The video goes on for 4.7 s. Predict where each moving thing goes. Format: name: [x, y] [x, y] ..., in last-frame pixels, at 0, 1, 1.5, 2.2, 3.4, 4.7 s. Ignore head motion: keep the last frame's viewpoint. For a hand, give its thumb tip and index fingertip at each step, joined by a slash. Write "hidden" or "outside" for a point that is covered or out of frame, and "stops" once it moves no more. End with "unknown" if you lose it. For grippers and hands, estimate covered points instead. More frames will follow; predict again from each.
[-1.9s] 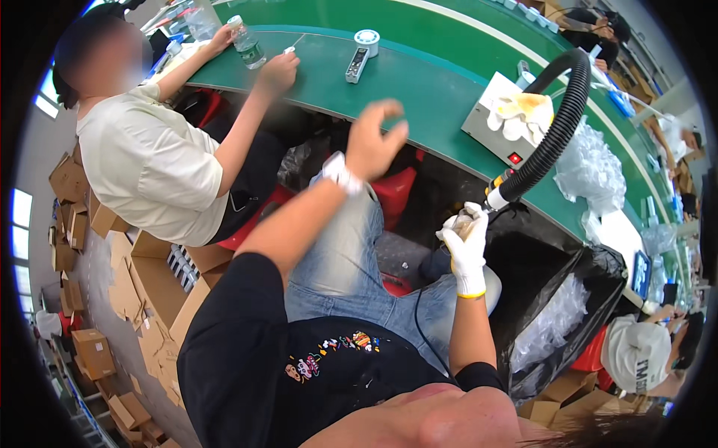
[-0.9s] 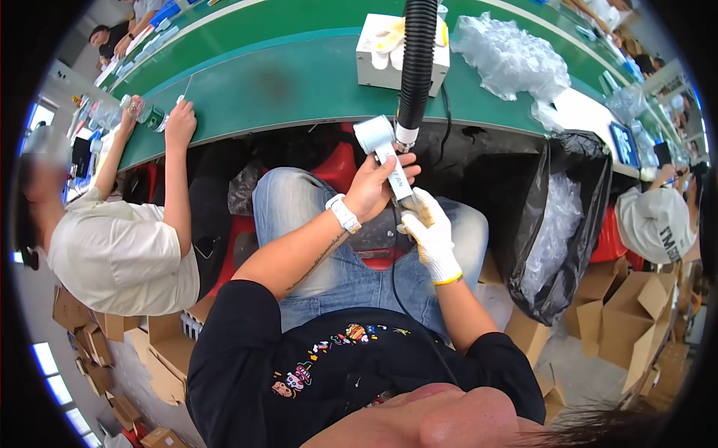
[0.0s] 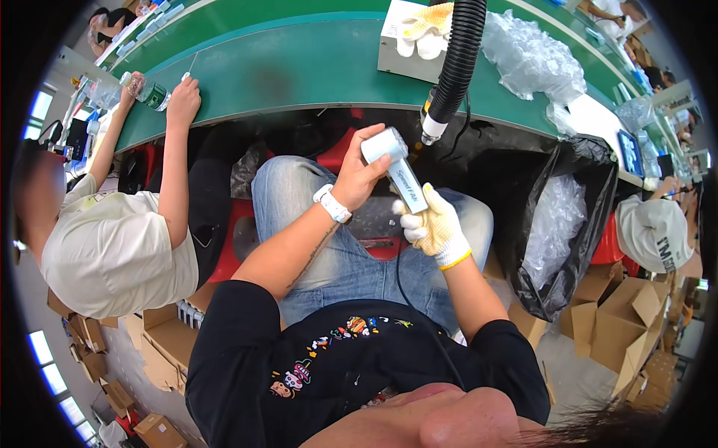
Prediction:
light blue handheld fan: [395, 167] [414, 232] outside [499, 5] stops
clear plastic cover: [406, 202] [421, 245] outside hidden hidden hidden
clear plastic cover: hidden hidden hidden [409, 162] [408, 154] [354, 177]
small clear plastic bag: hidden hidden [555, 119] [408, 166] hidden hidden
left hand: [383, 148]/[376, 121] [405, 253]/[408, 223] [326, 0]/outside [392, 142]/[412, 142] [409, 151]/[416, 153] [357, 160]/[361, 151]
right hand: [436, 187]/[401, 181] [412, 259]/[410, 238] [563, 132]/[574, 116] [400, 177]/[410, 149] [561, 229]/[564, 221] [501, 205]/[516, 194]

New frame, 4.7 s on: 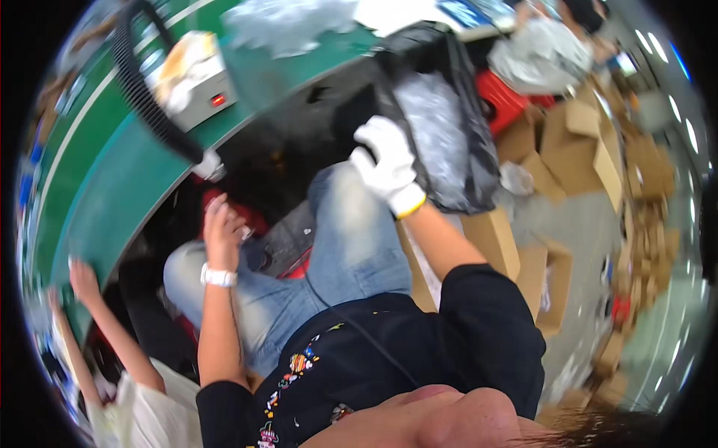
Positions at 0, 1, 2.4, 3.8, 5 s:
clear plastic cover: [233, 222] [239, 206] [340, 159] [330, 173] [308, 166]
left hand: [223, 208]/[225, 197] [236, 188]/[235, 190] [136, 165]/[121, 163] [143, 162]/[129, 160] [139, 166]/[122, 160]
right hand: [361, 153]/[365, 134] [524, 160]/[524, 153] [334, 172]/[342, 148] [335, 184]/[338, 165] [315, 172]/[315, 161]

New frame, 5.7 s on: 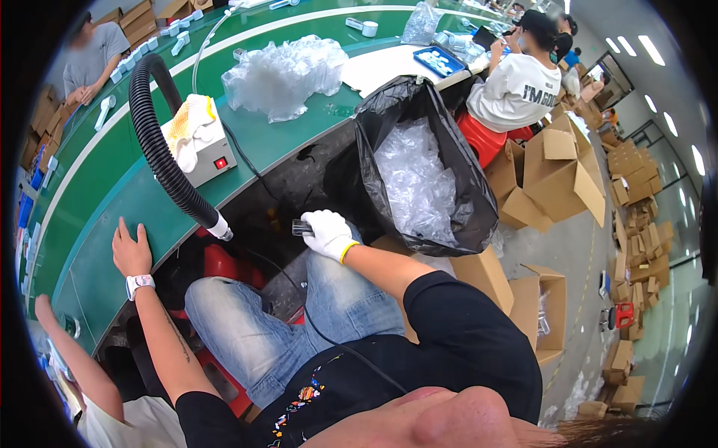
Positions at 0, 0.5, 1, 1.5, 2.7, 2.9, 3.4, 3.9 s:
clear plastic cover: [302, 227] [275, 248] [271, 249] [279, 247] [287, 230] stops
left hand: [138, 227]/[124, 222] [137, 229]/[121, 221] [136, 227]/[120, 221] [143, 230]/[123, 225] [144, 224]/[125, 221] [144, 224]/[128, 222] [66, 259]/[48, 286] [70, 243]/[47, 261]
right hand: [310, 232]/[309, 224] [286, 247]/[283, 239] [282, 252]/[277, 245] [284, 252]/[280, 241] [289, 243]/[287, 228] stops

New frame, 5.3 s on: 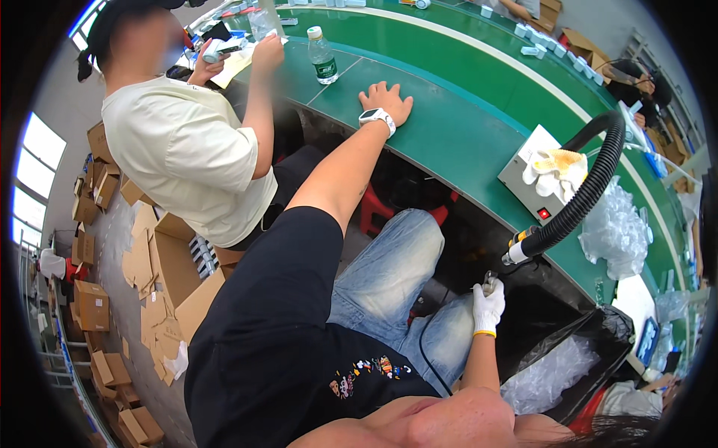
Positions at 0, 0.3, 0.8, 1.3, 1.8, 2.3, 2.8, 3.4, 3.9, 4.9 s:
light blue handheld fan: [219, 49] [219, 49] [219, 49] [219, 49] [219, 49] [219, 49] [400, 91] [508, 267] [495, 268] [429, 343]
clear plastic cover: [490, 281] [499, 293] [505, 298] [483, 281] [504, 298] [496, 291] [463, 262] [472, 321] [465, 284] [427, 345]
right hand: [479, 286]/[492, 280] [488, 296]/[500, 291] [493, 301]/[505, 298] [475, 287]/[486, 282] [493, 302]/[504, 299] [488, 296]/[500, 291] [457, 272]/[476, 258] [453, 325]/[483, 309] [460, 285]/[487, 273] [419, 346]/[423, 334]

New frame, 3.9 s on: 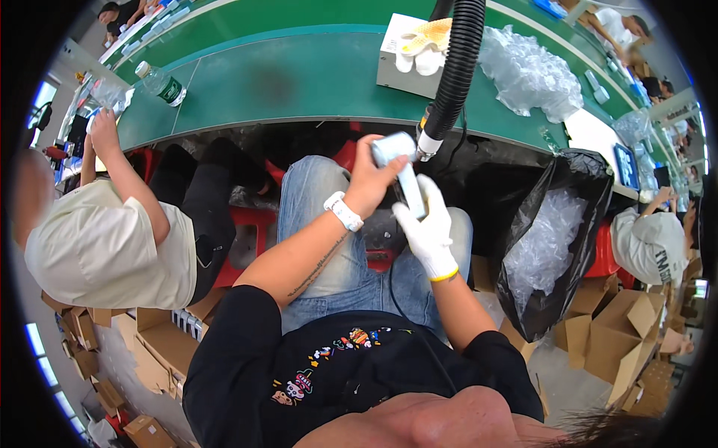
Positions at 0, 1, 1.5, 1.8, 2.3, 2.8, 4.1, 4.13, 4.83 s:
light blue handheld fan: [402, 168] [391, 281] [392, 278] [383, 205] outside [369, 5] stops
light blue handheld fan: hidden hidden hidden hidden hidden [223, 70] [223, 70] [223, 70] [246, 52]
clear plastic cover: [405, 199] [405, 277] [401, 278] [403, 239] hidden hidden hidden hidden hidden
clear plastic cover: hidden hidden hidden hidden hidden [424, 164] [433, 188] [425, 191] [412, 186]
left hand: [402, 159]/[385, 141] [390, 296]/[399, 272] [389, 294]/[397, 273] [365, 255]/[373, 213] [330, 16]/outside [393, 146]/[407, 141] [397, 147]/[412, 164] [400, 153]/[414, 170] [259, 71]/[252, 72]
right hand: [401, 203]/[421, 177] [398, 283]/[396, 270] [396, 279]/[395, 270] [426, 236]/[422, 203] [517, 87]/[528, 87] [440, 162]/[451, 144] [439, 211]/[461, 188] [429, 202]/[450, 177] [411, 202]/[414, 178]

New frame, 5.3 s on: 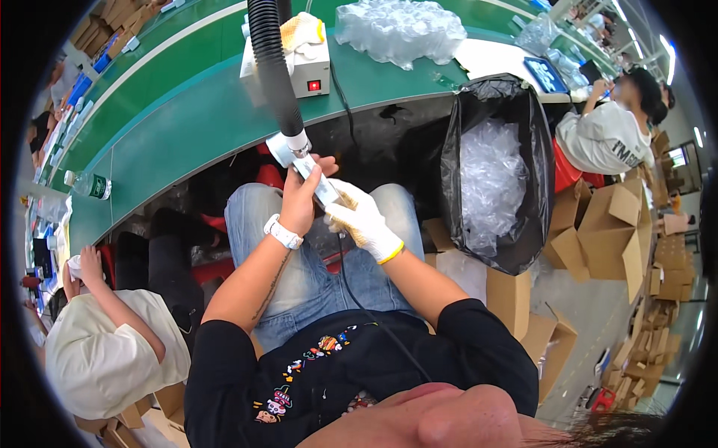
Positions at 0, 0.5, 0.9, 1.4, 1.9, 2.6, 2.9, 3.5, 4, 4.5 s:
light blue handheld fan: [303, 166] [303, 185] [302, 209] [334, 274] [190, 93] [220, 31] [220, 31] [220, 31] hidden hidden
clear plastic cover: [334, 202] [319, 208] [325, 204] [355, 264] [203, 91] hidden hidden hidden hidden hidden
clear plastic cover: hidden hidden hidden hidden hidden [359, 95] [321, 168] [315, 174] [314, 183] [339, 186]
small clear plastic bag: hidden hidden hidden hidden hidden [359, 95] [321, 168] [326, 175] [321, 201] [487, 145]
left hand: [310, 166]/[312, 153] [298, 168]/[288, 152] [301, 190]/[297, 178] [349, 282]/[344, 265] [172, 110]/[171, 105] [241, 141]/[250, 140] [293, 158]/[317, 149] [317, 173]/[312, 164] [321, 171]/[317, 162] [320, 166]/[325, 156]
right hand: [330, 205]/[326, 184] [340, 167]/[313, 176] [325, 222]/[326, 181] [349, 268]/[345, 252] [395, 103]/[404, 82] [371, 95]/[377, 82] [311, 179]/[315, 156] [325, 213]/[322, 205] [334, 220]/[333, 219] [470, 162]/[473, 159]

